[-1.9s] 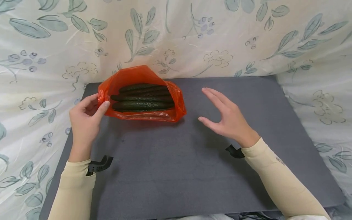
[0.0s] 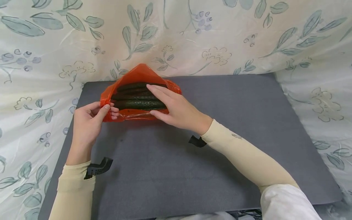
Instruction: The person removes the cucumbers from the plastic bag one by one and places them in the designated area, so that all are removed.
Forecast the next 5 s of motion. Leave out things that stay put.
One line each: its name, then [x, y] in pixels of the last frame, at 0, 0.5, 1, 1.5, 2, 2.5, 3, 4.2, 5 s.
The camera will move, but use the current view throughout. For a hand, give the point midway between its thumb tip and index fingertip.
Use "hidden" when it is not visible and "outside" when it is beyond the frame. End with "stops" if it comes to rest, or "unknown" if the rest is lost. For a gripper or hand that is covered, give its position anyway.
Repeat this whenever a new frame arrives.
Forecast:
right hand: [150, 99] [142, 106] [139, 118] [140, 130] [140, 135] [140, 135] [137, 116] [136, 103] [137, 104]

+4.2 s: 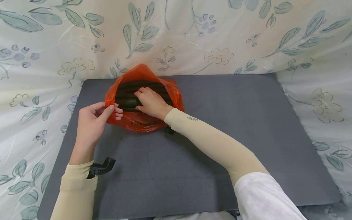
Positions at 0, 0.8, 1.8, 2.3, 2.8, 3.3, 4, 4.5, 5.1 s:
dark green cucumber: [142, 103] [141, 102] [141, 103] [141, 104] [142, 105] [145, 110] [139, 116] [135, 124] [131, 131]
left hand: [117, 105] [117, 105] [114, 105] [112, 105] [110, 105] [106, 104] [106, 104] [108, 106] [108, 106]
right hand: [136, 102] [137, 103] [139, 104] [141, 103] [145, 105] [149, 109] [144, 116] [138, 123] [132, 131]

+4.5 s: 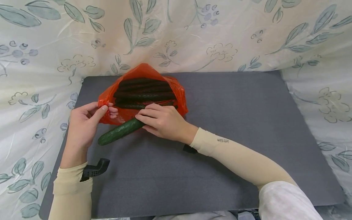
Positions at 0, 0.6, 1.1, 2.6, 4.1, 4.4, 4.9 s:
dark green cucumber: [136, 123] [132, 131] [137, 134] [182, 104] [216, 84] [221, 80] [218, 83]
right hand: [139, 122] [134, 130] [138, 133] [184, 104] [217, 83] [222, 81] [218, 83]

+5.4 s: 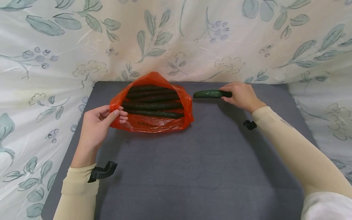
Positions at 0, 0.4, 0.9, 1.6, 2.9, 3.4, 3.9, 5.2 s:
right hand: [222, 94] [222, 95] [222, 96] [222, 95] [187, 90] [162, 95] [154, 99] [150, 101]

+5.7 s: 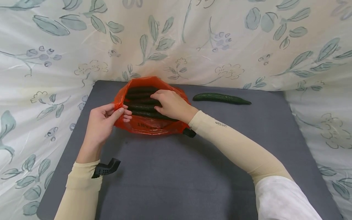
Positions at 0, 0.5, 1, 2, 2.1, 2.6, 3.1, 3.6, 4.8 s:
dark green cucumber: [152, 109] [152, 109] [152, 109] [152, 109] [152, 109] [152, 107] [153, 106] [156, 108] [162, 115]
left hand: [127, 109] [127, 108] [128, 108] [128, 109] [128, 109] [127, 109] [124, 108] [123, 108] [117, 105]
right hand: [153, 103] [153, 102] [152, 103] [152, 108] [153, 108] [152, 108] [152, 105] [155, 108] [169, 115]

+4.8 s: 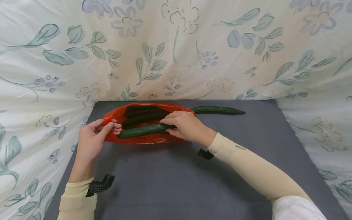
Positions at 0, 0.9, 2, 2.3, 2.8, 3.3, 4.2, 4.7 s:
dark green cucumber: [158, 128] [154, 135] [154, 142] [169, 133] [195, 120] [212, 113] [227, 109] [225, 111]
left hand: [116, 121] [123, 125] stops
right hand: [165, 128] [163, 135] [164, 141] [177, 134] [202, 122] [219, 116] [234, 111] [232, 113]

